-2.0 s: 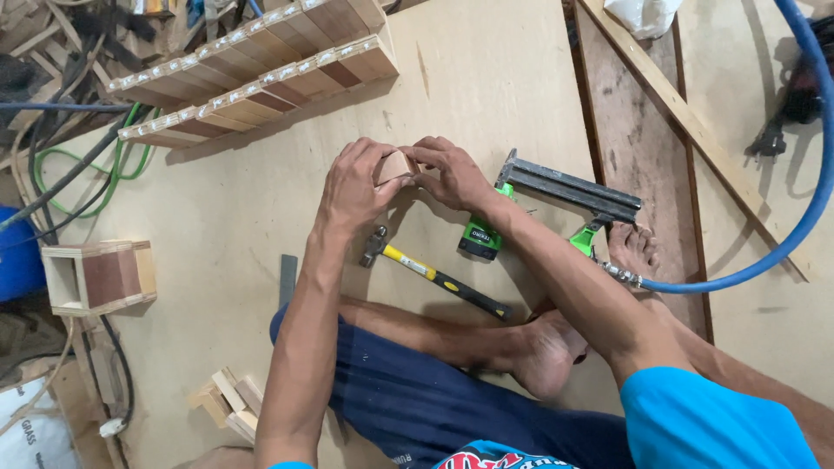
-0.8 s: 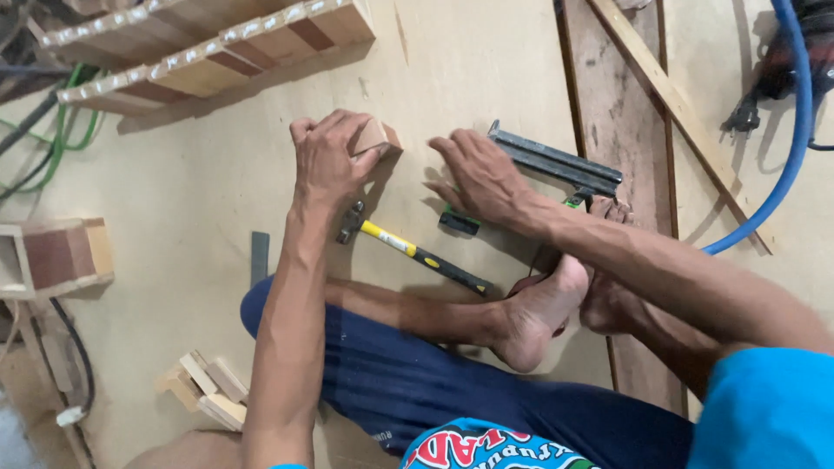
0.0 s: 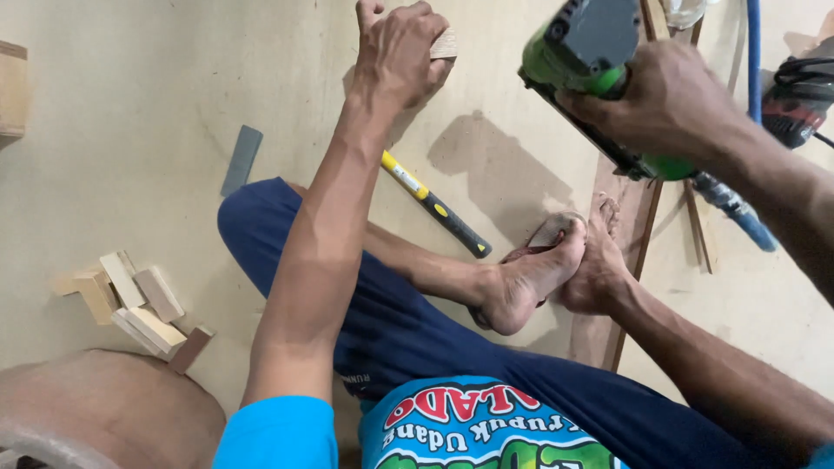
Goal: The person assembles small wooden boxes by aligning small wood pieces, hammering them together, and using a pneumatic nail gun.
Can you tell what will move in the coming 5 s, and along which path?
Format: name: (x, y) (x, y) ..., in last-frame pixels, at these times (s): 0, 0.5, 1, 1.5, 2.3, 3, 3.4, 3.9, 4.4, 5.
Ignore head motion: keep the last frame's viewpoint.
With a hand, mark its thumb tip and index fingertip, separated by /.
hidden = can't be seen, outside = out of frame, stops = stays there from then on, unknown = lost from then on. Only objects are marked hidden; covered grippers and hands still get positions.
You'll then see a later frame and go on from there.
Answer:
green pneumatic nail gun: (602, 85) (548, 55) (548, 52) (549, 44) (572, 20) (547, 165) (543, 172) stops
small square wooden frame: (438, 50) (437, 53) (438, 52) (440, 52) (444, 43) (431, 91) (420, 56) (413, 64) stops
left hand: (435, 56)/(435, 60) (436, 49)/(441, 43) (442, 46)/(435, 54) (448, 52)/(440, 47) (446, 53)/(445, 36) (443, 88)/(440, 80) (433, 121)/(426, 115) (431, 81)/(403, 20) (422, 83)/(435, 42) (426, 85)/(430, 46)
right hand: (566, 99)/(586, 85) (544, 279)/(535, 261) (552, 272)/(543, 265) (548, 275)/(546, 273) (549, 28)/(569, 27) (517, 194)/(515, 113) (435, 85)/(424, 34) (420, 73)/(428, 71) (426, 90)/(425, 60) (427, 92)/(426, 60)

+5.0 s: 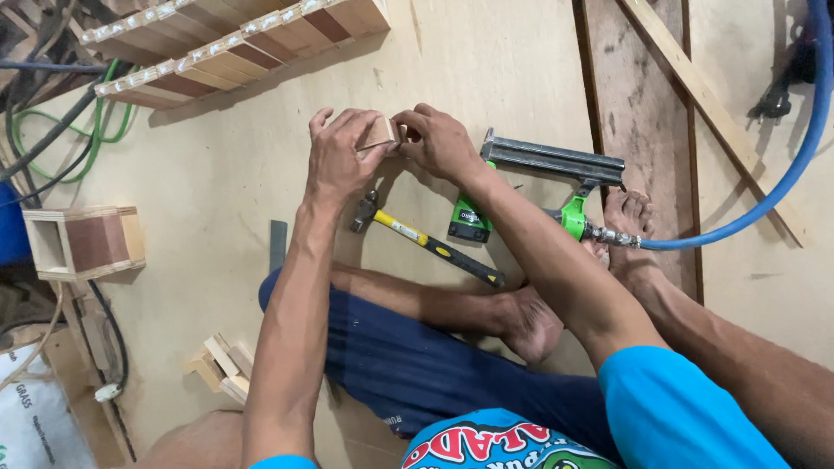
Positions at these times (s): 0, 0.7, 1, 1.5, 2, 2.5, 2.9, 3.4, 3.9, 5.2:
green pneumatic nail gun: (532, 193) (532, 193) (514, 181) (429, 139) (420, 140) (477, 114) (406, 138) (468, 130) (510, 175) (431, 220)
yellow and black hammer: (425, 240) (425, 240) (425, 240) (425, 240) (425, 240) (425, 240) (425, 240) (425, 240) (425, 240) (361, 169)
small square wooden frame: (380, 134) (389, 129) (386, 128) (383, 126) (391, 127) (389, 132) (382, 131) (374, 146) (356, 168) (358, 140)
left hand: (390, 149)/(382, 117) (400, 139)/(388, 114) (396, 135)/(386, 117) (383, 126)/(378, 134) (403, 128)/(389, 118) (398, 128)/(386, 134) (376, 127)/(379, 138) (383, 153)/(372, 123) (342, 194)/(318, 168) (352, 165)/(326, 149)
right hand: (402, 148)/(392, 123) (511, 241)/(504, 168) (518, 209)/(512, 163) (389, 138)/(429, 156) (385, 137)/(418, 149) (543, 303)/(532, 278) (388, 129)/(414, 144) (467, 157)/(487, 106) (503, 220)/(495, 135) (370, 193)/(377, 178)

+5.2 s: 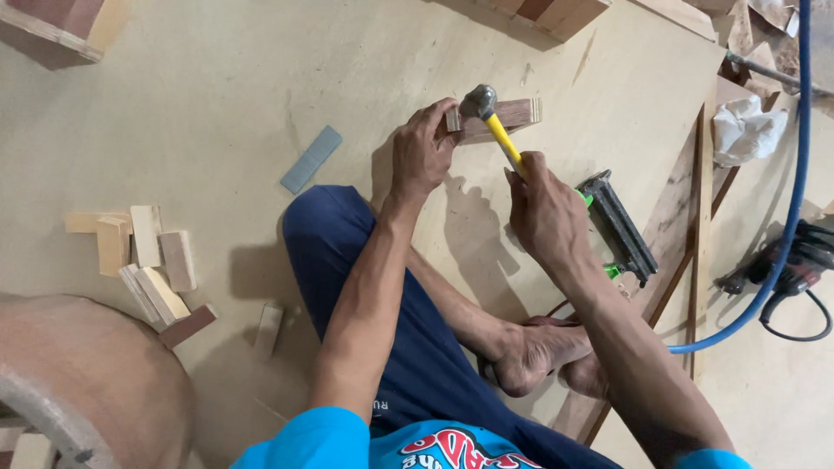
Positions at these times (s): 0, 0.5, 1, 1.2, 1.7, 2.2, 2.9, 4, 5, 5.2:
yellow and black hammer: (511, 151) (514, 148) (511, 161) (517, 159) (607, 184) (480, 131) (625, 187) (498, 230) (492, 208) (470, 212)
small square wooden frame: (495, 119) (498, 120) (497, 119) (495, 120) (481, 135) (470, 129) (474, 146) (281, 82) outside outside
left hand: (468, 135)/(458, 104) (470, 133)/(459, 105) (469, 131)/(456, 101) (470, 131)/(455, 102) (466, 126)/(430, 102) (444, 148)/(431, 124) (456, 123)/(449, 87) (267, 85)/(234, 57) outside outside
right hand: (510, 179)/(520, 170) (511, 176)/(523, 169) (511, 184)/(521, 176) (513, 185)/(526, 177) (591, 202)/(596, 198) (479, 156)/(485, 144) (624, 181)/(612, 179) (494, 221)/(492, 236) (483, 219)/(478, 222) (461, 225)/(465, 220)

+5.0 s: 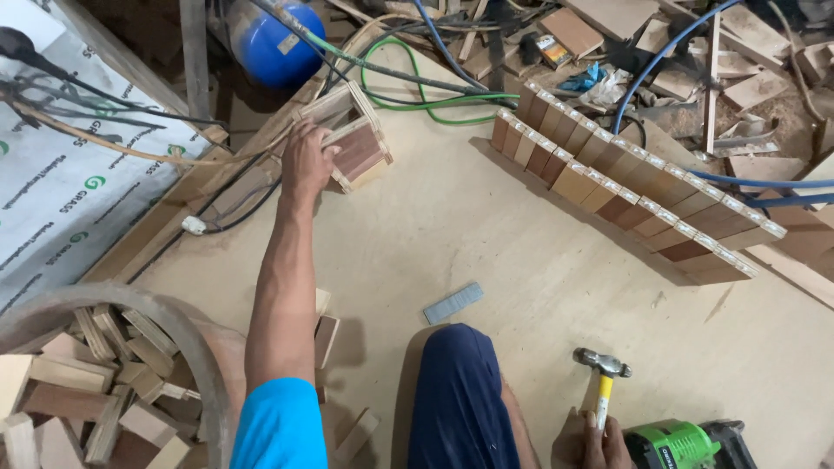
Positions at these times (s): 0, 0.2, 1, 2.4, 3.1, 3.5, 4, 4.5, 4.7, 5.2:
yellow and black hammer: (601, 410) (577, 405) (570, 420) stops
small wooden frame with pale side: hidden hidden (714, 280) (677, 390) (678, 390) (671, 380) (678, 383) stops
small reddish-brown wood slat: hidden hidden hidden outside (706, 394) (684, 374) stops
left hand: (340, 152)/(333, 137) (344, 157)/(334, 143) (384, 343)/(381, 350) outside (702, 412)/(718, 384) (667, 388)/(700, 372) (676, 401)/(709, 378) (674, 389)/(698, 376) stops
right hand: (591, 418)/(583, 418) (567, 414)/(569, 410) (697, 286)/(722, 276) (672, 403)/(687, 396) (657, 389)/(672, 373) (653, 389)/(666, 374) (658, 392)/(669, 376) (663, 393)/(674, 381) (663, 393)/(674, 382) (662, 387)/(673, 370)

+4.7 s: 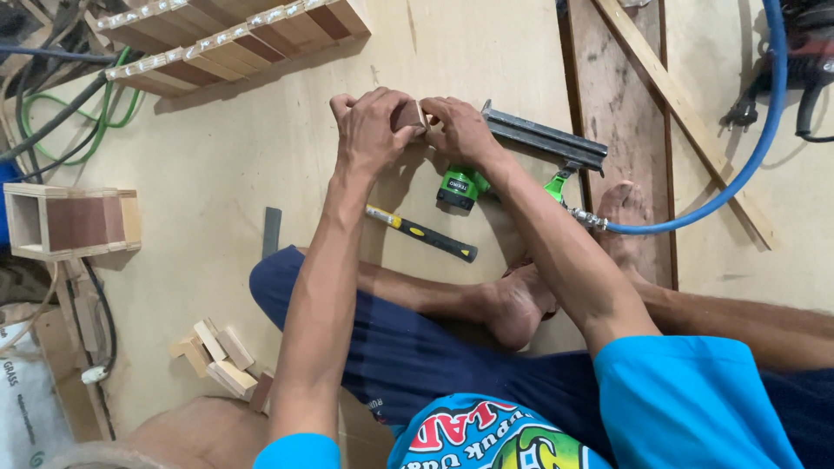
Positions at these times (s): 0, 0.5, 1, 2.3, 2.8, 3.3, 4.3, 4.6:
green pneumatic nail gun: (521, 169) (521, 169) (521, 169) hidden hidden (497, 115) (523, 161) (532, 161)
small wooden frame with pale side: (420, 121) (412, 119) (411, 119) (421, 107) (420, 106) (418, 115) (414, 136) (407, 187)
small reddish-brown wood slat: (408, 117) (403, 115) (398, 115) hidden hidden hidden (382, 140) (341, 200)
left hand: (413, 129)/(412, 102) (407, 132)/(406, 101) (409, 129)/(407, 97) (415, 126)/(415, 118) (414, 127)/(414, 134) unknown
right hand: (428, 136)/(425, 120) (420, 134)/(413, 114) (420, 134)/(409, 113) unknown

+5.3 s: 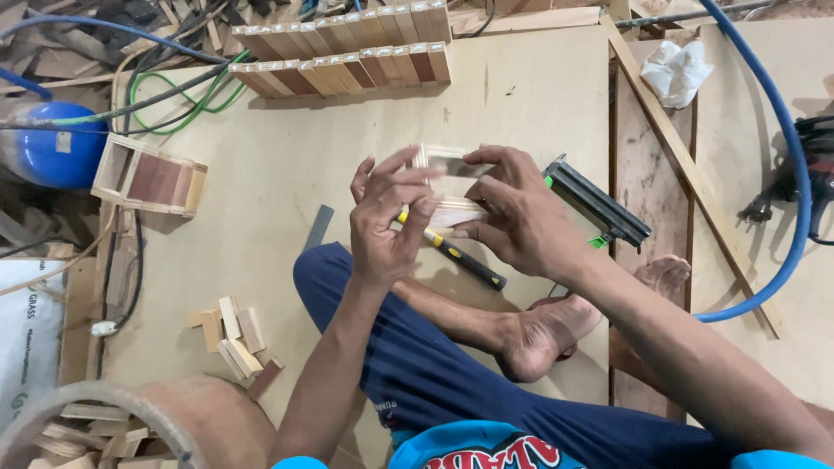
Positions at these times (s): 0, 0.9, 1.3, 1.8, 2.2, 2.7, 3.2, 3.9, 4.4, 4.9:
green pneumatic nail gun: (580, 208) (580, 208) (580, 208) (580, 208) (559, 204) (592, 170) (524, 161) (526, 162) (523, 154) (561, 146)
small wooden frame with pale side: (452, 185) (469, 160) (467, 158) (468, 157) (466, 158) (473, 148) stops
left hand: (433, 199)/(430, 192) (461, 165)/(467, 140) (464, 167)/(472, 144) (463, 167)/(472, 142) (470, 165)/(474, 143) (463, 155)/(468, 153) (483, 159)/(463, 160) (477, 157)/(462, 159) (475, 146)/(460, 159) (468, 152)/(476, 152)
right hand: (454, 234)/(472, 209) (471, 180)/(472, 145) (476, 175)/(470, 151) (477, 172)/(472, 147) (525, 214)/(546, 189) (570, 176)/(588, 167) (498, 149)/(510, 148) (500, 159)/(509, 150) (499, 148)/(509, 140) (541, 171)/(550, 162)

